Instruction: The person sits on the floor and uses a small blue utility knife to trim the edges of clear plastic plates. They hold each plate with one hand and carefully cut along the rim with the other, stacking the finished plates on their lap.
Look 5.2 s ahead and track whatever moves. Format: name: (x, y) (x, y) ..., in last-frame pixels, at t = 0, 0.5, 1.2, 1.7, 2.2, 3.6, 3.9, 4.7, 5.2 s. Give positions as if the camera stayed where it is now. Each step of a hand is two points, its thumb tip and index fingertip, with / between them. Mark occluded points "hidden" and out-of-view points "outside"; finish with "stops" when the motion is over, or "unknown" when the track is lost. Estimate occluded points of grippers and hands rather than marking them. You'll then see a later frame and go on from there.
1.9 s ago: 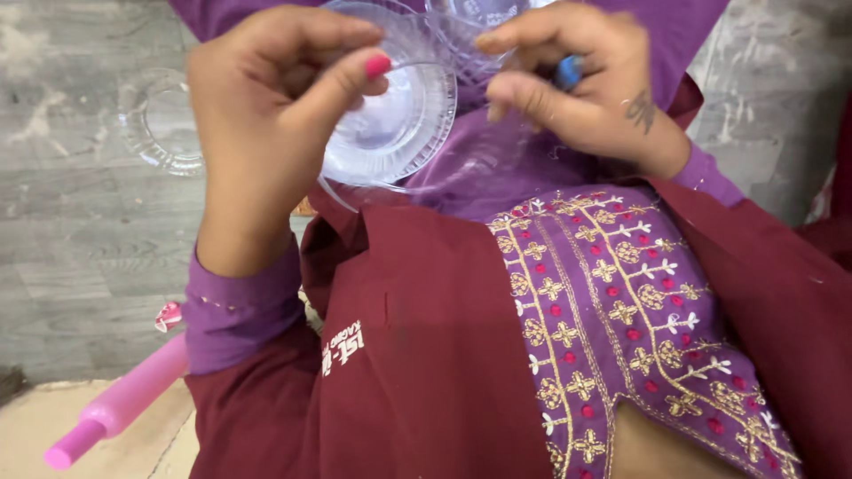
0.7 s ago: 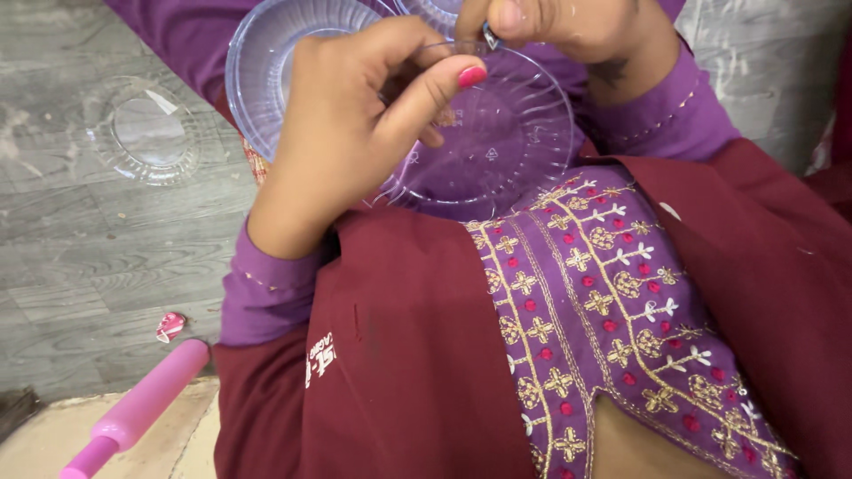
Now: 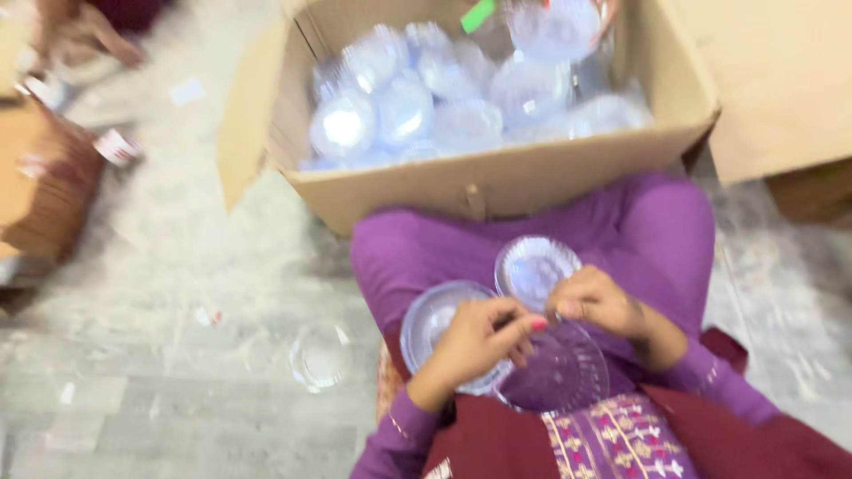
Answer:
small blue utility knife: hidden hidden hidden (589, 334) hidden hidden (588, 334) (595, 346) (607, 347)
right hand: (562, 310)/(555, 318) (567, 301)/(557, 320) (581, 313)/(566, 329) (595, 335)/(582, 337) (581, 317)/(564, 325) (591, 321)/(576, 334) (595, 329)/(581, 339) (603, 344)/(585, 348) (615, 346)/(595, 349)

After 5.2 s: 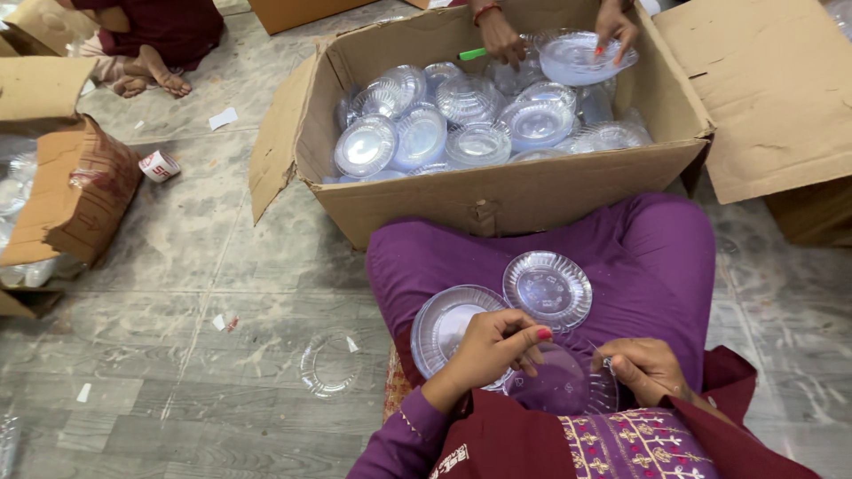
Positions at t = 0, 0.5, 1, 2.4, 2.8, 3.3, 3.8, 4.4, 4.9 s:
small blue utility knife: (606, 361) (725, 330) (762, 295) (584, 312) (573, 300) (596, 329) (608, 350) (624, 362) (629, 365)
clear plastic plate: (560, 381) (529, 356) (527, 329) (550, 360) (574, 369) (551, 365) (563, 373) (569, 382) (571, 384)
left hand: (543, 330)/(544, 340) (492, 296)/(499, 300) (499, 290)/(506, 272) (537, 321)/(524, 316) (566, 333)/(550, 330) (540, 319)/(512, 312) (567, 343)/(549, 335) (579, 352)/(560, 343) (583, 355)/(561, 345)
right hand: (613, 358)/(595, 363) (740, 292)/(701, 311) (709, 289)/(727, 286) (592, 311)/(569, 309) (588, 297)/(578, 299) (610, 328)/(606, 332) (612, 344)/(618, 354) (637, 357)/(635, 357) (646, 364)/(640, 360)

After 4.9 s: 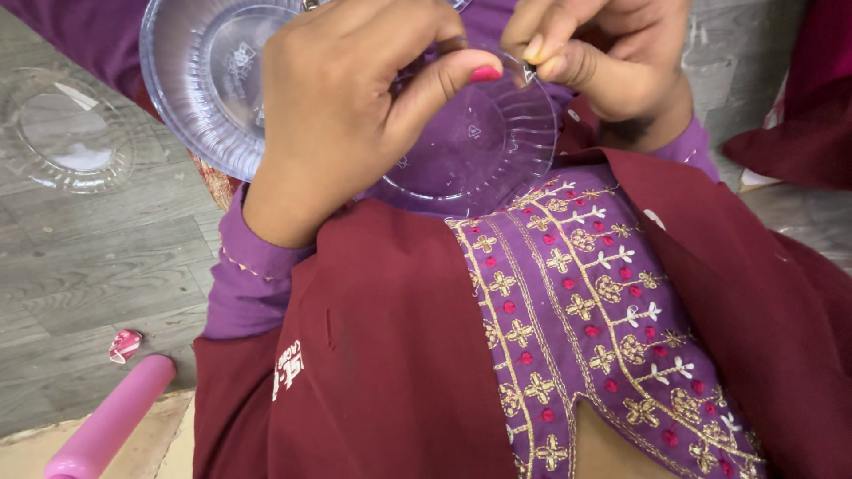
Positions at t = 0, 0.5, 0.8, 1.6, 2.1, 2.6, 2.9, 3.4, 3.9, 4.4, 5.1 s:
small blue utility knife: (528, 69) (569, 41) (523, 41) (558, 100) (515, 47) (521, 83) (537, 74) (510, 87) (532, 27) (496, 71) (483, 86)
clear plastic plate: (454, 133) (443, 116) (445, 117) (424, 111) (440, 116) (443, 126) (422, 111) (432, 117) (405, 99) (411, 94) outside
left hand: (473, 79)/(435, 61) (451, 54)/(414, 40) (451, 56)/(414, 42) (411, 28)/(389, 29) (433, 48)/(399, 49) (448, 53)/(411, 51) (401, 24)/(366, 42) (421, 38)/(390, 44) (374, 2)/(348, 18) outside/(371, 2) outside
right hand: (553, 65)/(545, 58) (578, 44)/(578, 25) (543, 35)/(547, 35) (570, 82)/(564, 78) (532, 43)/(536, 40) (533, 85)/(537, 72) (545, 70)/(547, 59) (521, 77)/(529, 62) (529, 46)/(540, 11) (514, 72)/(526, 54) (496, 93)/(502, 18)

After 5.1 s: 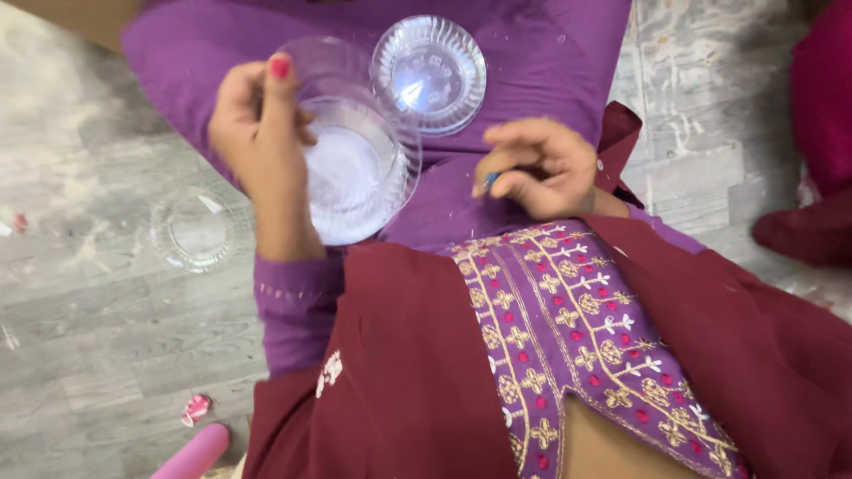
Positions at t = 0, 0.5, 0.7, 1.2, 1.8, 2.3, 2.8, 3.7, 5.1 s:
small blue utility knife: (491, 181) (538, 68) (508, 92) (470, 117) (486, 137) (499, 151) (508, 178) (506, 166) (488, 97)
clear plastic plate: (339, 120) (420, 113) (416, 160) (457, 179) (458, 185) (454, 194) (435, 187) (445, 196) (420, 88)
left hand: (280, 51)/(289, 73) (353, 62)/(340, 67) (396, 81)/(389, 76) (457, 121)/(446, 111) (467, 126)/(459, 119) (472, 141)/(458, 135) (438, 128)/(431, 121) (450, 145)/(442, 139) (276, 141)/(251, 98)
right hand: (503, 185)/(500, 135) (488, 73)/(488, 46) (481, 114)/(444, 86) (484, 109)/(473, 102) (504, 112)/(492, 123) (513, 146)/(504, 138) (519, 176)/(516, 171) (516, 163)/(514, 157) (461, 99)/(441, 69)

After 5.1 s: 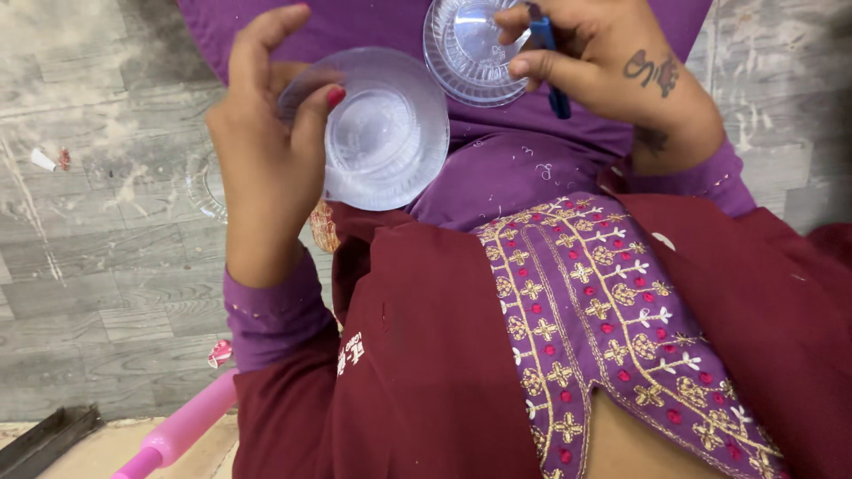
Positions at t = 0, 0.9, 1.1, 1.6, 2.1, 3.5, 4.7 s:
small blue utility knife: (549, 60) (558, 82) (588, 68) (562, 95) (561, 156) (577, 159) (580, 154)
clear plastic plate: (479, 44) (490, 63) stops
clear plastic plate: (363, 125) (411, 143) (442, 120) (446, 145) (463, 157) (483, 174) (491, 180)
left hand: (327, 89)/(307, 40) (382, 77)/(326, 100) (371, 80)/(318, 63) (395, 83)/(398, 77) (431, 94)/(429, 92) (457, 112)/(459, 113) (473, 118)/(475, 118)
right hand: (519, 61)/(502, 25) (489, 93)/(482, 77) (509, 67)/(506, 61) (563, 113)/(516, 52) (561, 182)/(528, 131) (579, 178)/(546, 143) (585, 171)/(552, 136)

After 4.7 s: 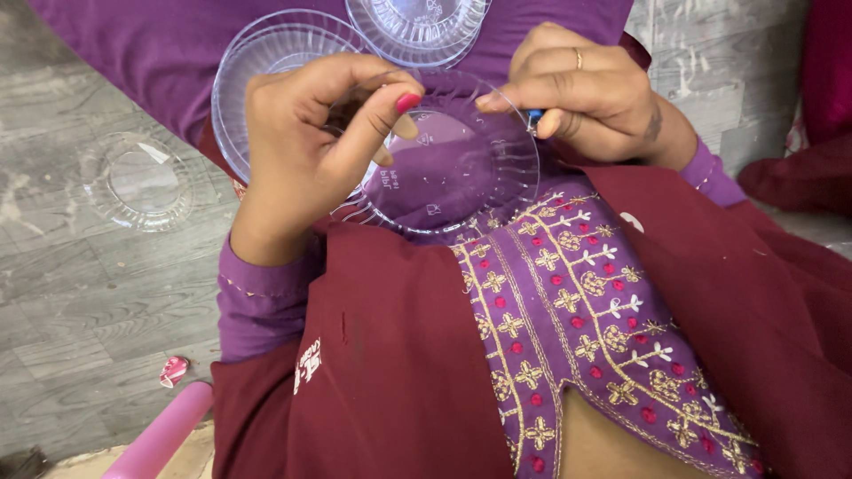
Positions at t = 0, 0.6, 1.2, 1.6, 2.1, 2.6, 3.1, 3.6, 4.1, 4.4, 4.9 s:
small blue utility knife: (534, 118) (540, 126) (545, 128) (552, 129) (535, 104) (549, 31) (526, 31) (491, 65) (496, 96) hidden hidden
clear plastic plate: (438, 154) (446, 161) (450, 162) (454, 166) (457, 166) (418, 125) (401, 107) (417, 124) (428, 134) (409, 126) (394, 128)
left hand: (409, 84)/(410, 84) (419, 99)/(420, 99) (427, 95)/(429, 97) (437, 102)/(439, 96) (454, 101)/(452, 94) (333, 36)/(342, 33) (389, 30)/(348, 33) (443, 65)/(386, 75) (464, 79)/(400, 91) (412, 51)/(363, 78) (374, 30)/(344, 64)
right hand: (541, 138)/(501, 98) (543, 141)/(504, 107) (553, 146)/(511, 113) (561, 146)/(516, 118) (536, 120)/(495, 89) outside/(536, 16) (497, 106)/(441, 18) (500, 57)/(493, 75) (507, 93)/(499, 90) (507, 139)/(505, 130) (495, 136)/(504, 122)

